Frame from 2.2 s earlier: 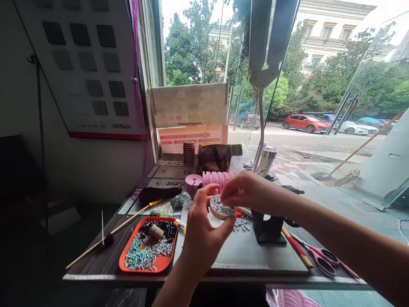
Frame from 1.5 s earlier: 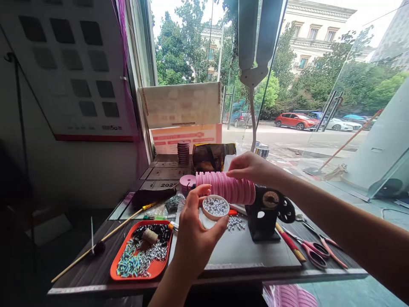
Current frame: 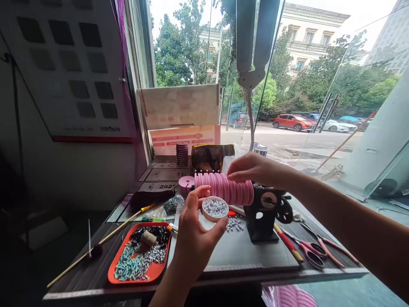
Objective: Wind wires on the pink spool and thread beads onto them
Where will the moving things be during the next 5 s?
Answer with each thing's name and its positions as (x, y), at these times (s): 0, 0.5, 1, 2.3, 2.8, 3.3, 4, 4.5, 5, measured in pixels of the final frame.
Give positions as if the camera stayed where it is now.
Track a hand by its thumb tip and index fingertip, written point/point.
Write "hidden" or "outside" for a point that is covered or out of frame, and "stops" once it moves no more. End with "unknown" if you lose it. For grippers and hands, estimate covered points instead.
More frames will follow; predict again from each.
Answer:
small white dish of beads: (215, 209) (226, 206) (221, 209) (217, 214) (217, 216) (154, 242) (145, 256) (153, 233) (226, 206)
left hand: (223, 216)/(210, 191) (233, 212)/(220, 186) (229, 217)/(215, 191) (224, 222)/(212, 195) (227, 224)/(212, 196) (168, 254)/(153, 221) (159, 264)/(144, 229) (164, 239)/(148, 214) (233, 214)/(223, 189)
right hand: (227, 181)/(230, 185) (228, 180)/(232, 186) (232, 174)/(234, 176) (236, 180)/(237, 184) (236, 183)/(237, 186) outside outside (209, 287)/(216, 296) (244, 176)/(254, 182)

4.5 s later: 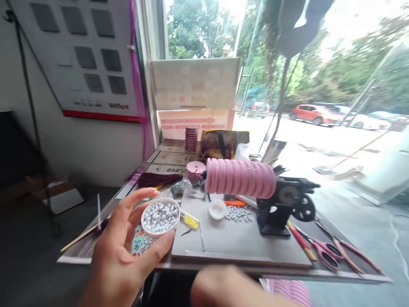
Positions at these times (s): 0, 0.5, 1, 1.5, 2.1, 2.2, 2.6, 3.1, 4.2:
small white dish of beads: (160, 217) (244, 196) (245, 194) (244, 194) (249, 200) (250, 200) (251, 199) (256, 195) (252, 193)
left hand: (172, 225)/(155, 196) (251, 206)/(242, 177) (255, 203)/(243, 175) (253, 204)/(240, 176) (261, 210)/(251, 178) (262, 210)/(252, 177) (264, 209)/(255, 176) (265, 206)/(251, 174) (261, 202)/(247, 172)
right hand: (216, 275)/(223, 285) (266, 164)/(279, 172) (265, 163)/(275, 172) (263, 163)/(264, 171) (255, 199)/(253, 204) (256, 196)/(256, 203) (256, 195)/(258, 202) (270, 178)/(273, 185) (268, 167)/(275, 170)

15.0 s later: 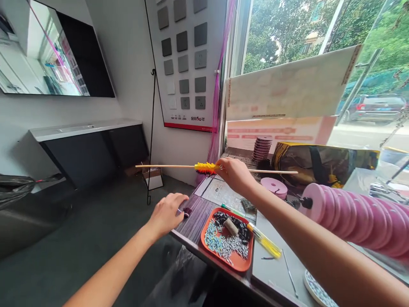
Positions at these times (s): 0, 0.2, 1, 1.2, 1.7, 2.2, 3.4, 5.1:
long wooden stick with yellow bundles: (214, 169) (215, 166) (207, 177) (193, 185) (165, 189) hidden (189, 203) hidden
small dark purple piece with white stem: (186, 212) (187, 212) hidden hidden hidden hidden hidden (292, 226)
left hand: (181, 212)/(189, 204) (183, 218)/(193, 212) (194, 181)/(195, 173) (182, 185)/(178, 189) (153, 190)/(150, 192) unknown
right hand: (217, 170)/(216, 170) (220, 167)/(218, 166) (219, 178)/(216, 179) (216, 186)/(215, 190) (232, 189)/(231, 189) (238, 209)/(234, 209) (310, 253)/(289, 234) (337, 216)/(339, 216)

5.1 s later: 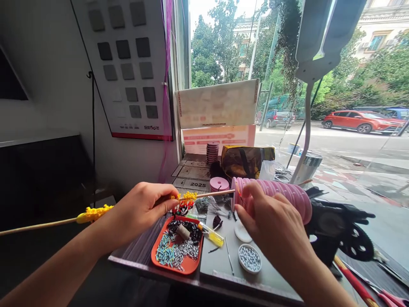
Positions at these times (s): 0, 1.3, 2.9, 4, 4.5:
long wooden stick with yellow bundles: hidden (121, 209) hidden (126, 210) (138, 206)
right hand: (240, 206)/(242, 205) (241, 202)/(252, 216) (259, 191)/(268, 204) (249, 245)/(239, 253) (270, 204)/(264, 205)

